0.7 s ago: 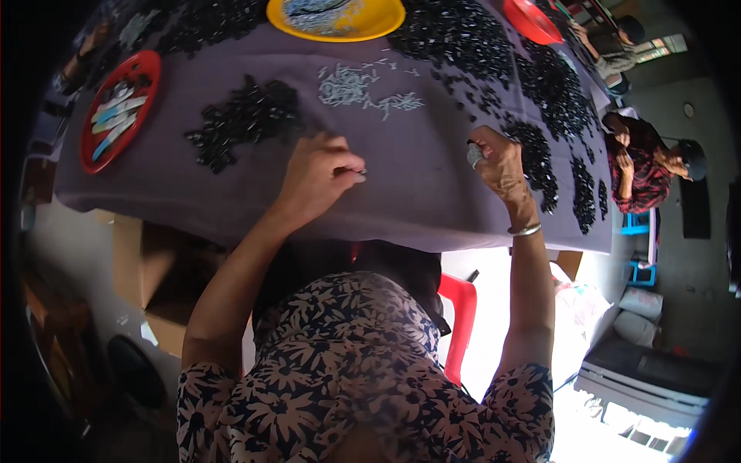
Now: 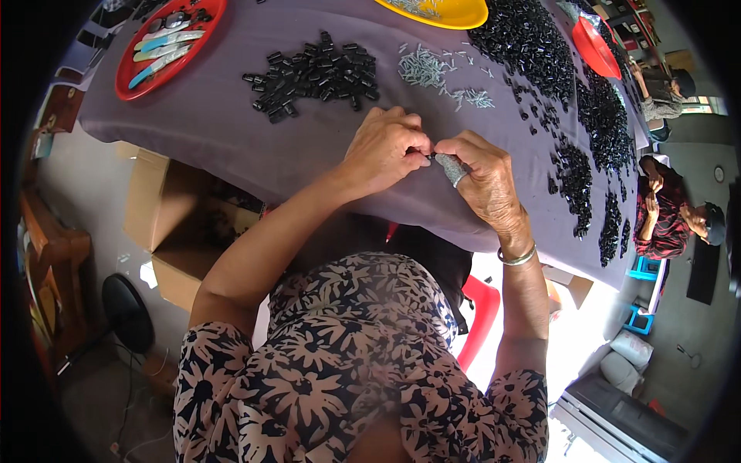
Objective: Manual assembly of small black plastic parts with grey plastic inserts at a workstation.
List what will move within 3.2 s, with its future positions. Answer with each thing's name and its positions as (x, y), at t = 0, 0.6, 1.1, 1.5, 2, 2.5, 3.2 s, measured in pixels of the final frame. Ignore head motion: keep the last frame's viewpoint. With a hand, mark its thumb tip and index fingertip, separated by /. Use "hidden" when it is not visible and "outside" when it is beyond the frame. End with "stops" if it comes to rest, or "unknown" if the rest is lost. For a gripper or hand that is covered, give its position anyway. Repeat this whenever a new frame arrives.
left hand: (422, 162)/(421, 154) (422, 160)/(420, 153) (432, 163)/(437, 135) (425, 167)/(439, 153) (375, 123)/(380, 114) (395, 139)/(403, 128) (400, 143)/(406, 132)
right hand: (450, 161)/(439, 146) (442, 160)/(433, 146) (433, 158)/(436, 155) (441, 172)/(439, 168) (450, 183)/(460, 177) (568, 178)/(568, 169) (539, 158)/(539, 150)

